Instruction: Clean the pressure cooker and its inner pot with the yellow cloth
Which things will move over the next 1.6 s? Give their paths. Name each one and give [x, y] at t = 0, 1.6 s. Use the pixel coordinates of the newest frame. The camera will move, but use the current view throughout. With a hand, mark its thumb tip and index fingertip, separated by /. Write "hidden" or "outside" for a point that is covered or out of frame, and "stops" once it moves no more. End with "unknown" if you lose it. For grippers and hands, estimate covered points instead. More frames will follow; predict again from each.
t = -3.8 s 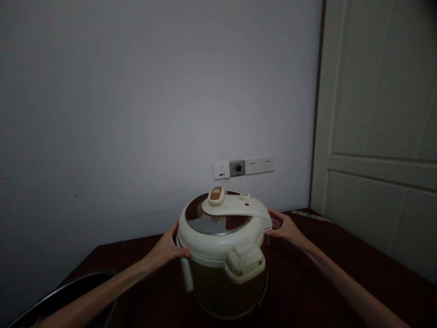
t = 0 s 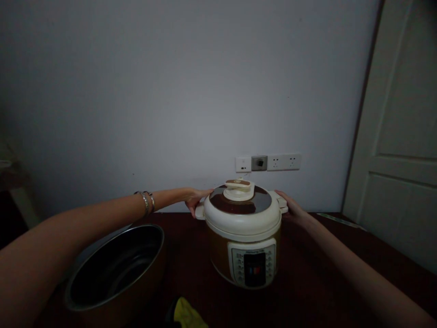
yellow and gray cloth: [186, 313] [315, 250]
left hand: [217, 188]/[212, 206] [226, 189]/[219, 184]
right hand: [275, 193]/[279, 202] [320, 247]/[315, 235]

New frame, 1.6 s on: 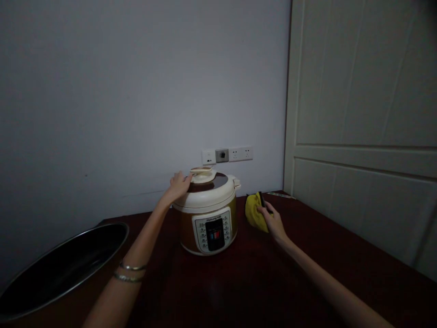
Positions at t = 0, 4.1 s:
left hand: [190, 176]/[185, 173] [165, 195]/[163, 190]
right hand: [258, 207]/[257, 202] [228, 212]/[224, 216]

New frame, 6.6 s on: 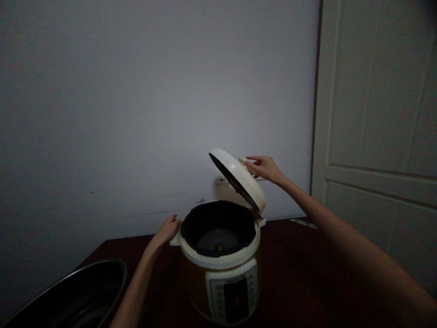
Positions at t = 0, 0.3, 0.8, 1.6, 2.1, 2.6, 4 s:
hinged pressure cooker lid: [238, 180] [257, 172] [278, 171] [282, 173] stops
left hand: [180, 220]/[181, 216] [182, 221]/[185, 219] [181, 221]/[183, 218] [180, 221]/[183, 217] [181, 220]/[184, 216] [180, 221]/[184, 215] [178, 229]/[188, 226]
right hand: [244, 162]/[244, 159] [266, 163]/[264, 160] [289, 173]/[289, 177] unknown

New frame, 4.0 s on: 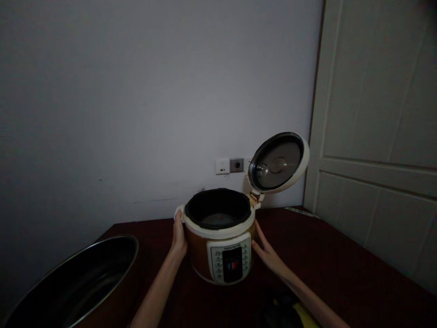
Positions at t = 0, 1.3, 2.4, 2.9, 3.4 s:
right hand: [253, 240]/[256, 220] [251, 239]/[254, 218] [249, 235]/[252, 214] [258, 255]/[252, 233] [258, 320]/[245, 304]

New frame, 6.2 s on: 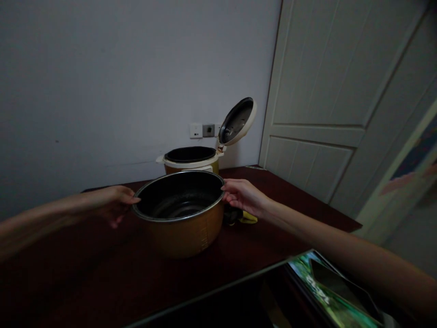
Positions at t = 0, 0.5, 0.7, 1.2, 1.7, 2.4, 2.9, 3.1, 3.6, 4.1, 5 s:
gold inner pot with black lining: [180, 211] [193, 213] [194, 218] [197, 220] [198, 224] [198, 228] [199, 228] [199, 227] [199, 223] stops
yellow and gray cloth: [241, 217] [241, 217] [241, 217] [241, 217] [241, 217] [241, 217] [245, 209] [246, 200] [217, 163] [207, 148] [196, 163]
right hand: [221, 189]/[219, 187] [231, 191]/[225, 187] [233, 194]/[226, 191] [234, 198]/[227, 194] [233, 202]/[225, 197] [239, 198]/[232, 200] [248, 213]/[237, 206] [253, 202]/[245, 196] [227, 157]/[220, 156] [204, 125]/[202, 133] [198, 169]/[196, 159]

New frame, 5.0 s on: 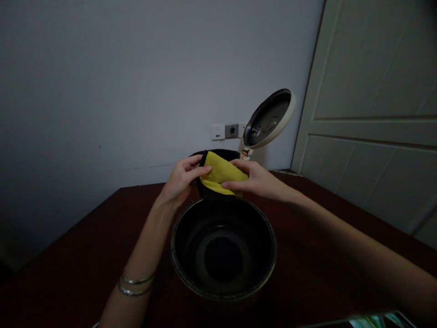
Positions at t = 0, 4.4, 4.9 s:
yellow and gray cloth: [221, 176] hidden [221, 263]
left hand: [213, 168]/[217, 159] [213, 197]/[207, 206] [213, 196]/[206, 205]

